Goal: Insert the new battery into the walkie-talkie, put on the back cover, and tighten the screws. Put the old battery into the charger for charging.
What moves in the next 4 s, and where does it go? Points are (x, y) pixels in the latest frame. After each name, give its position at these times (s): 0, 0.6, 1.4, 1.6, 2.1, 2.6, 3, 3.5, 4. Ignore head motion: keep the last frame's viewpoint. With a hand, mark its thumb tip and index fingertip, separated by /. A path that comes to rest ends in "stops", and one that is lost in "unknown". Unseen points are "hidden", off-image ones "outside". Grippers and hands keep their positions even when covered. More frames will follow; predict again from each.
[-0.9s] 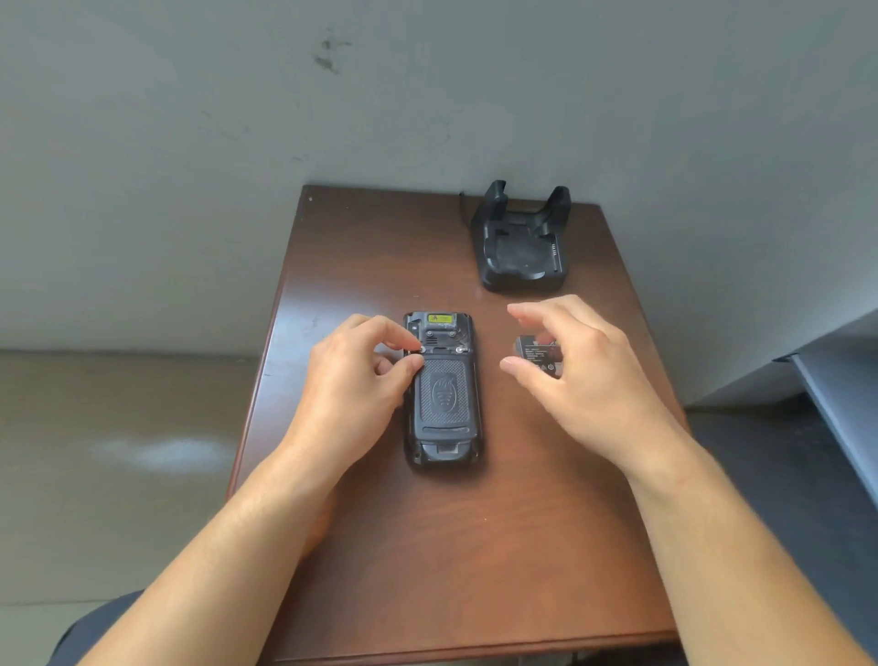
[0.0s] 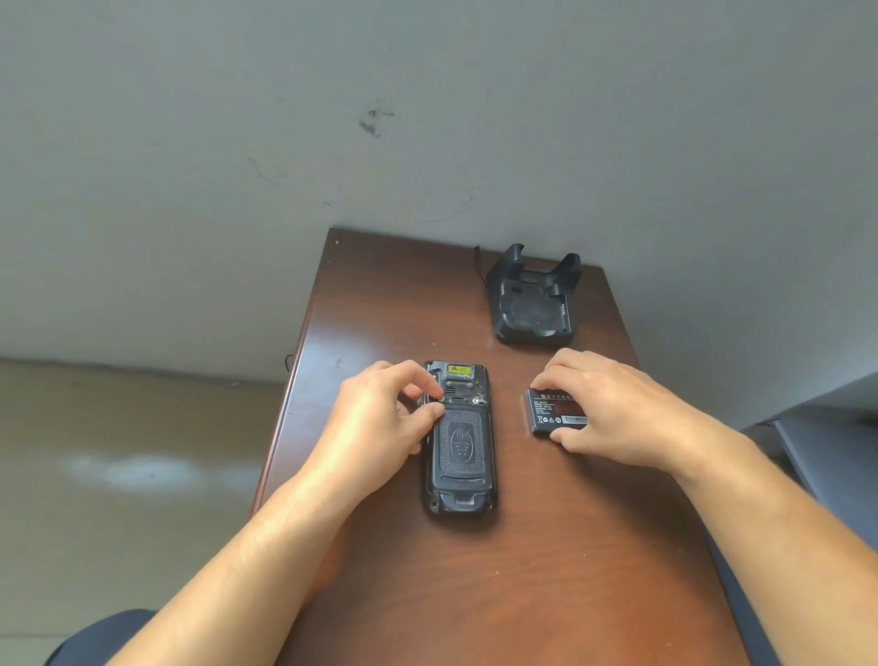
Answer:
black rectangular battery: (560, 411) (582, 338) (600, 317) (577, 293) (540, 288) (549, 307) (546, 306) stops
left hand: (436, 405)/(436, 402) (443, 382)/(440, 381) (534, 348)/(507, 240) (531, 351)/(512, 242) (535, 348)/(512, 244) (535, 346)/(513, 250) (535, 347)/(518, 253) stops
right hand: (548, 434)/(527, 389) (571, 365)/(551, 315) (585, 342)/(569, 294) (564, 321)/(546, 280) (541, 306)/(529, 274) (539, 326)/(534, 288) (538, 323)/(532, 287) (538, 325)/(531, 289) (531, 332)/(528, 287)

